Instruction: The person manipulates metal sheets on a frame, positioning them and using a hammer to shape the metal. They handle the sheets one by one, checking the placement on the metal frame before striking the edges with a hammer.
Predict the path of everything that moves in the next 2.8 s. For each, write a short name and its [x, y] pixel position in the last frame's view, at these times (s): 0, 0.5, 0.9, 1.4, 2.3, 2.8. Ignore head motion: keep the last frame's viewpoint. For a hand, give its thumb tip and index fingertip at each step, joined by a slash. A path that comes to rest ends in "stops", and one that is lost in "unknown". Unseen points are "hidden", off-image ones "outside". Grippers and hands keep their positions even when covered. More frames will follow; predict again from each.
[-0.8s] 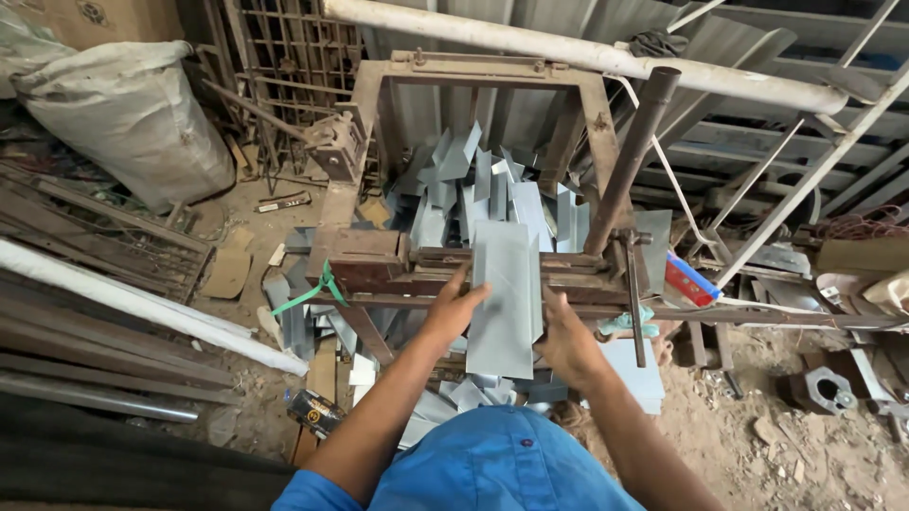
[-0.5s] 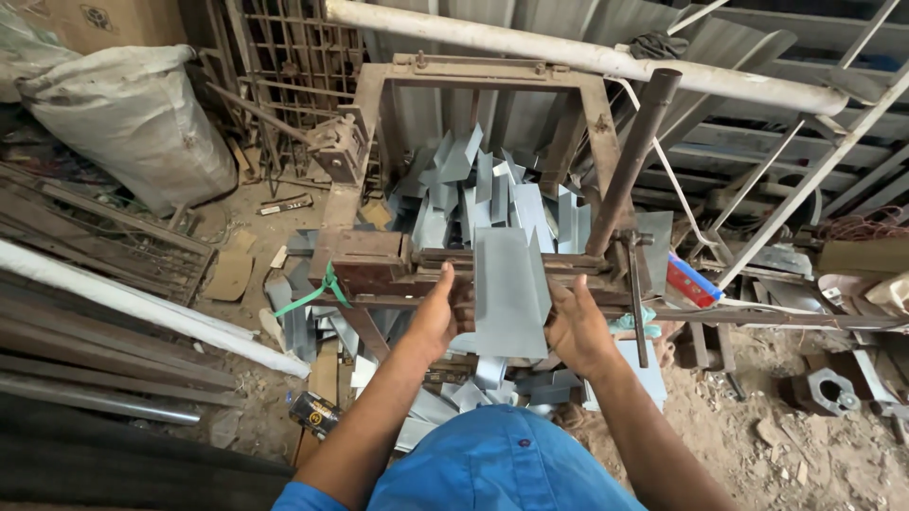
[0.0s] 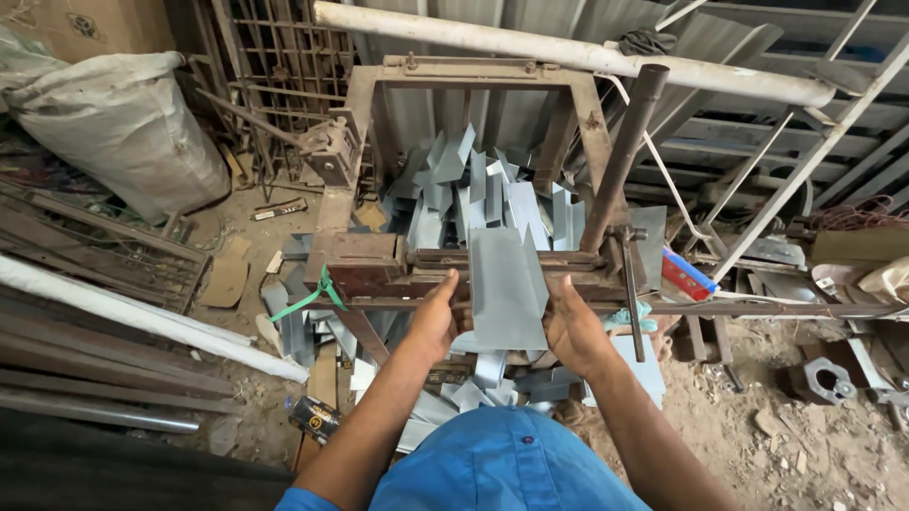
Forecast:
bent grey metal sheet: [507, 288] [508, 286] [514, 257] [502, 146] [528, 220] [528, 220]
left hand: [454, 269]/[479, 280] [463, 295]/[475, 291] [390, 398]/[388, 400] [364, 443]/[356, 458] [469, 334]/[468, 277] [471, 303]/[464, 236]
right hand: [567, 275]/[527, 271] [526, 323]/[527, 288] [544, 273]/[536, 266] [526, 153]/[524, 139] [547, 349]/[552, 299] [560, 304]/[571, 246]

